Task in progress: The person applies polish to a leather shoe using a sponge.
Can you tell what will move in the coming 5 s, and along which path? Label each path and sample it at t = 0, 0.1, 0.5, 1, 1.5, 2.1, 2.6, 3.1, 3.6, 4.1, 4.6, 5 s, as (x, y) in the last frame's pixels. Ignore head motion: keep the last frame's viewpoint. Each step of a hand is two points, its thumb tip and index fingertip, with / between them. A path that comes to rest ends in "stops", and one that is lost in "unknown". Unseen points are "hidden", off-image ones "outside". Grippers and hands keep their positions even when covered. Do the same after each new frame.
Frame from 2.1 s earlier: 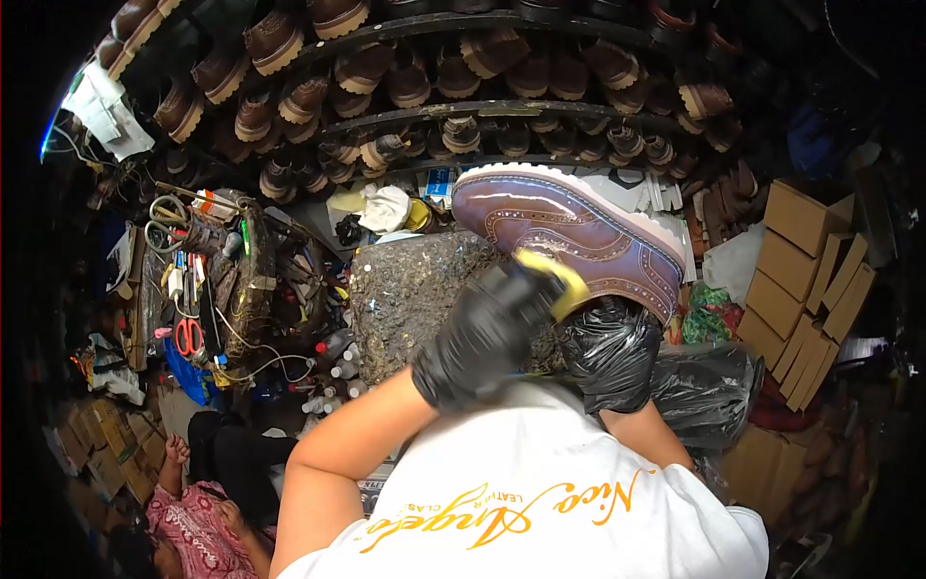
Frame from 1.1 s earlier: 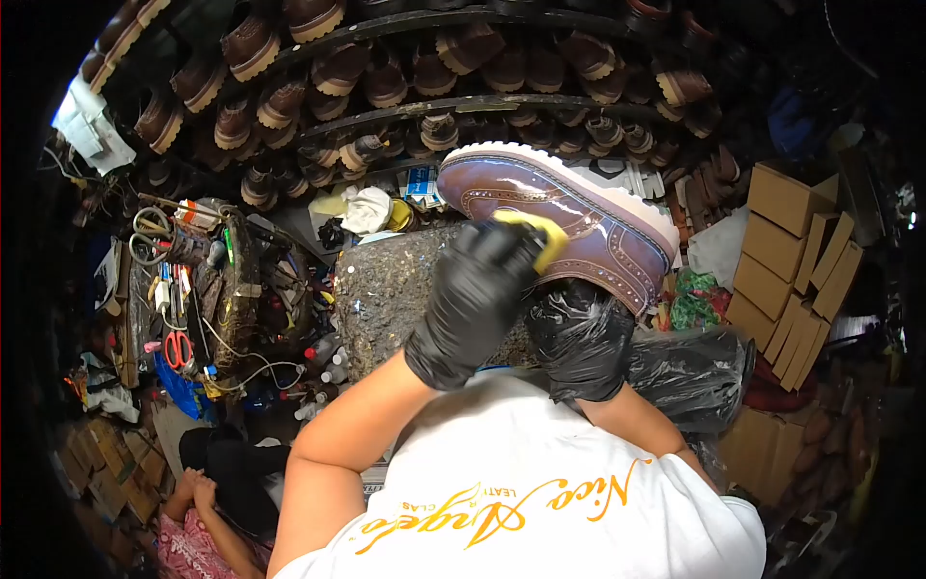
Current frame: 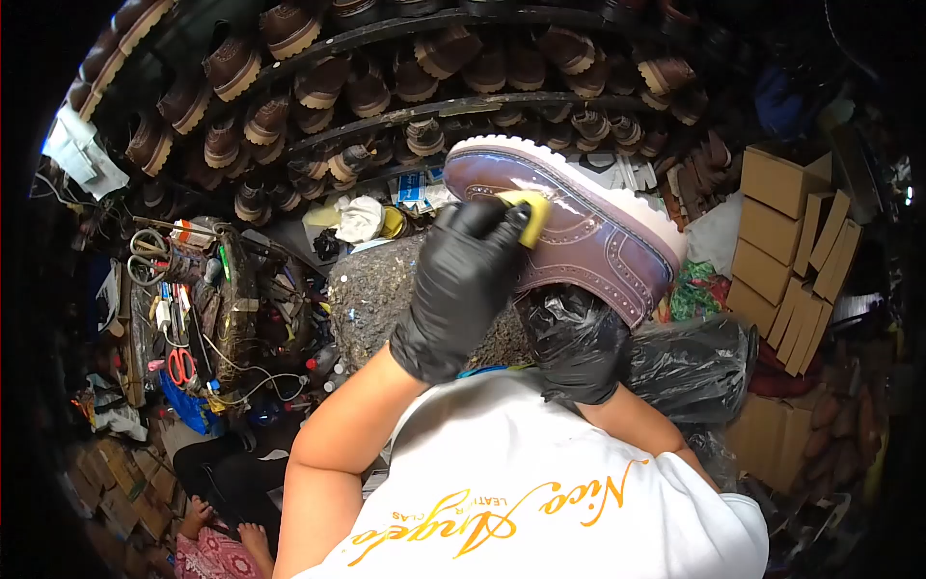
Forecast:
brown leather brogue shoe: (573, 226) hidden hidden hidden hidden hidden (567, 214) (565, 237) (547, 214) (586, 238) (567, 241) (574, 252)
yellow polishing sponge: (528, 213) (609, 276) (537, 234) (479, 275) (450, 279) (561, 256) (583, 241) (555, 225) (628, 235) (581, 181) (427, 157) (422, 174)
left hand: (544, 267)/(551, 228) (570, 295)/(586, 261) (478, 256)/(518, 216) (456, 297)/(469, 257) (428, 308)/(439, 265) (508, 261)/(536, 225) (566, 279)/(584, 234) (529, 259)/(573, 223) (586, 277)/(630, 239) (552, 230)/(578, 188) (435, 179)/(445, 146) (425, 199)/(433, 168)

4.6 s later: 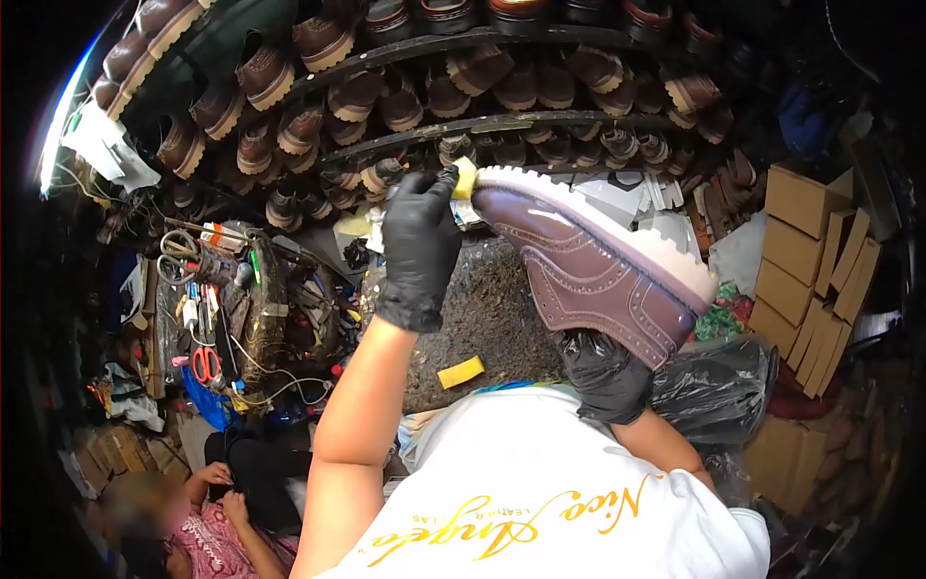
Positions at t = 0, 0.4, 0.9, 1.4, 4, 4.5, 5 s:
brown leather brogue shoe: (596, 263) (602, 274) (606, 294) (610, 310) (547, 291) (548, 280) (551, 288)
yellow polishing sponge: (463, 178) (457, 194) (530, 245) (536, 262) (402, 294) (478, 252) (489, 269)
left hand: (470, 200)/(481, 169) (460, 219)/(469, 189) (500, 278)/(506, 234) (502, 286)/(515, 254) (391, 314)/(392, 288) (457, 274)/(468, 247) (465, 292)/(477, 259)
right hand: (636, 313)/(595, 283) (616, 321)/(579, 295) unknown

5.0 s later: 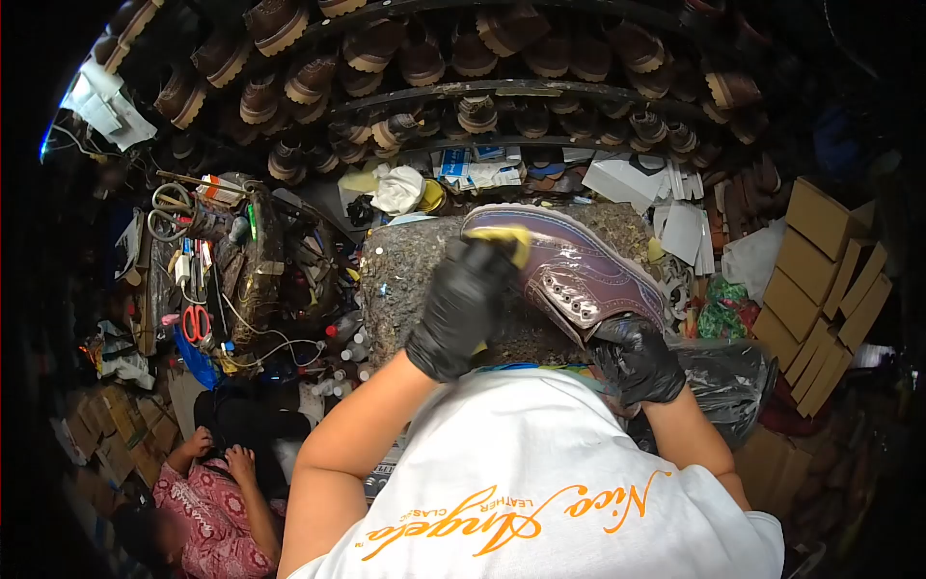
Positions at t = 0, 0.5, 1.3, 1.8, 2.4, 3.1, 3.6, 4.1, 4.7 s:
brown leather brogue shoe: (570, 269) (569, 266) (568, 249) (566, 241) (552, 231) (559, 214) (576, 206) (568, 216) (581, 212)
yellow polishing sponge: (506, 242) (531, 233) (586, 246) (476, 166) (520, 213) (497, 143) (517, 100) (493, 105) (501, 218)
left hand: (477, 264)/(494, 230) (515, 272)/(544, 249) (565, 292)/(579, 266) (431, 199)/(463, 150) (492, 243)/(534, 210) (470, 187)/(488, 121) (491, 147)/(506, 99) (472, 128)/(482, 92) (485, 229)/(498, 192)
right hand: (590, 346)/(572, 322) (572, 352)/(556, 329) (553, 369)/(552, 341) (588, 338)/(573, 315) (617, 310)/(594, 267) (625, 298)/(596, 256) (640, 276)/(608, 235) (616, 281)/(591, 250) (629, 284)/(616, 250)

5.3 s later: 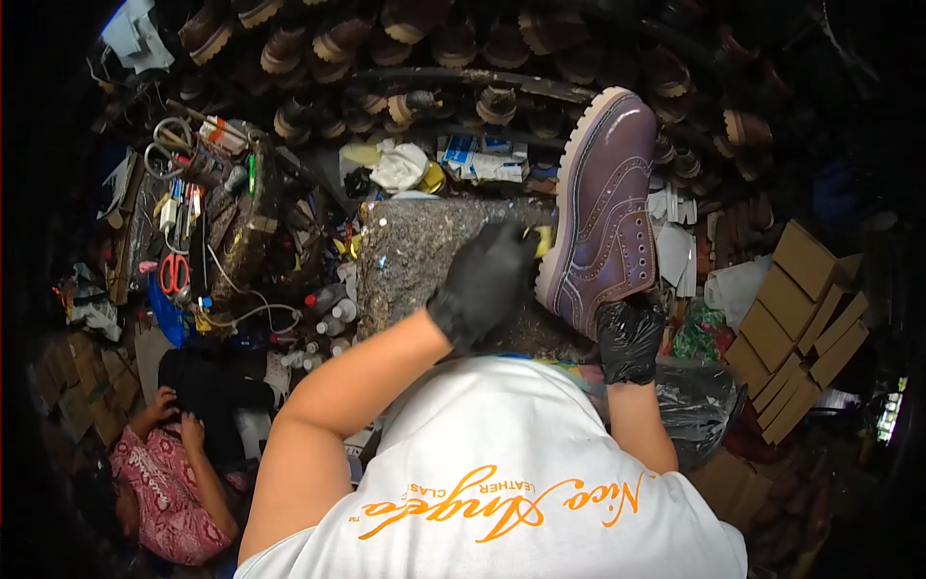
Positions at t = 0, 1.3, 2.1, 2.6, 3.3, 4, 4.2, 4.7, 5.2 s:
brown leather brogue shoe: (600, 214) (605, 213) (613, 198) (638, 245) (664, 256) (698, 271) (706, 261) (714, 256) (727, 268)
yellow polishing sponge: (543, 240) (637, 188) (601, 289) (518, 306) (648, 150) (609, 231) (619, 233) (662, 249) (583, 202)
left hand: (523, 245)/(543, 214) (605, 219)/(633, 209) (556, 273)/(613, 267) (491, 315)/(520, 297) (599, 183)/(623, 131) (579, 248)/(607, 214) (588, 252)/(623, 221) (579, 272)/(635, 240) (563, 238)/(607, 207)
right hand: (640, 286)/(631, 253) (619, 267)/(599, 232) (630, 272)/(610, 235) (646, 288)/(619, 265) unknown

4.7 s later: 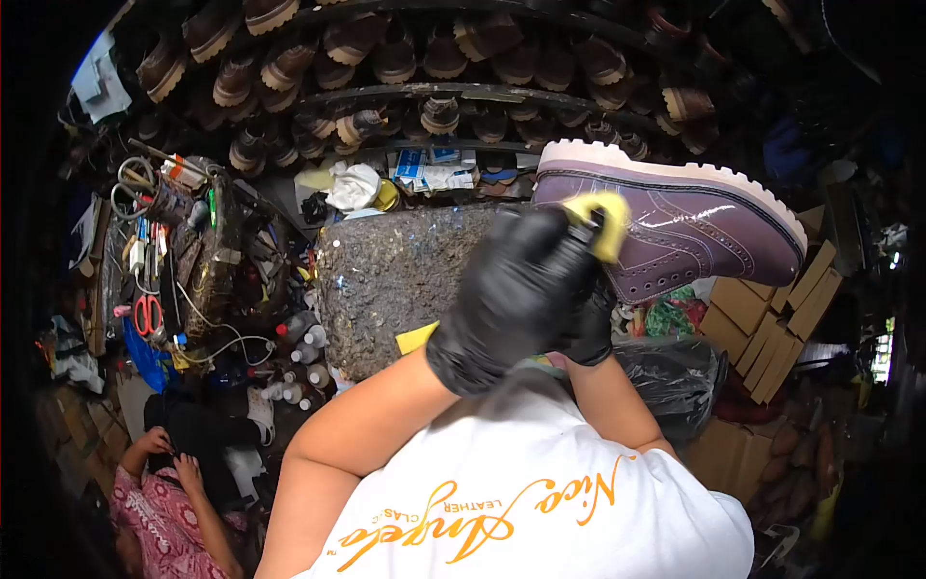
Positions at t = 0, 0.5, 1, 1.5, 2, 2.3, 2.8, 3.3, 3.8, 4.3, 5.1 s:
brown leather brogue shoe: (663, 224) (677, 233) (691, 237) (679, 197) (678, 188) (691, 188) (719, 230) (696, 230) (661, 222) (623, 226) (563, 250)
yellow polishing sponge: (603, 221) (522, 189) (577, 191) (642, 171) (580, 176) (656, 218) (676, 217) (624, 166) (543, 140) (508, 173) (428, 262)
left hand: (526, 256)/(574, 216) (508, 227)/(544, 190) (522, 216)/(570, 184) (580, 206)/(623, 153) (561, 198)/(580, 162) (607, 236)/(642, 209) (641, 263)/(673, 237) (561, 203)/(604, 163) (535, 180)/(564, 151) (506, 199)/(524, 175) (408, 281)/(431, 259)
right hand: (586, 247)/(558, 217) (620, 258)/(594, 217) (661, 267)/(623, 209) (693, 239)/(674, 201) (675, 236)/(666, 202) (686, 227)/(681, 189) (692, 231)/(676, 178) (684, 262)/(667, 212) (637, 269)/(619, 228) (617, 285)/(590, 251) (562, 260)/(527, 258)

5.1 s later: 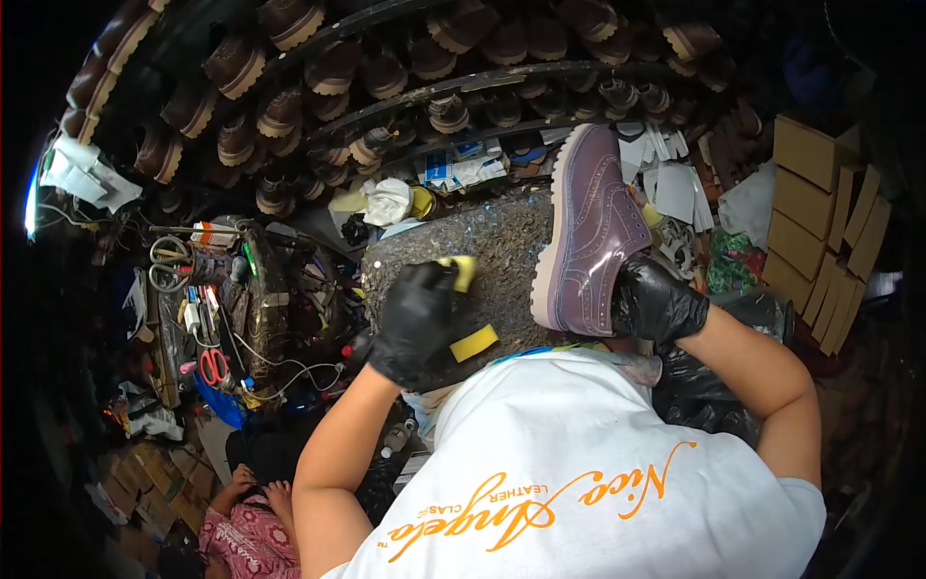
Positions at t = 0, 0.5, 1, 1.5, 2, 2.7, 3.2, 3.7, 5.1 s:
brown leather brogue shoe: (590, 234) (563, 230) (610, 153) (624, 172) (659, 135) (693, 126) (708, 116) (690, 116) (634, 142)
yellow polishing sponge: (460, 271) (522, 279) (535, 235) (456, 171) (618, 213) (627, 251) (570, 276) (612, 229) (594, 236)
left hand: (444, 293)/(462, 267) (513, 308)/(530, 281) (507, 262)/(535, 228) (447, 210)/(444, 165) (558, 247)/(576, 212) (569, 273)/(583, 241) (557, 286)/(558, 246) (574, 293)/(604, 256) (538, 255)/(602, 210)
right hand: (591, 246)/(556, 249) (578, 302)/(564, 259) (633, 179)/(617, 146) (722, 187)/(669, 151) (687, 209)/(658, 165) (709, 202)/(691, 160) (734, 183)/(696, 143) (730, 181)/(684, 148) (680, 206)/(654, 178)

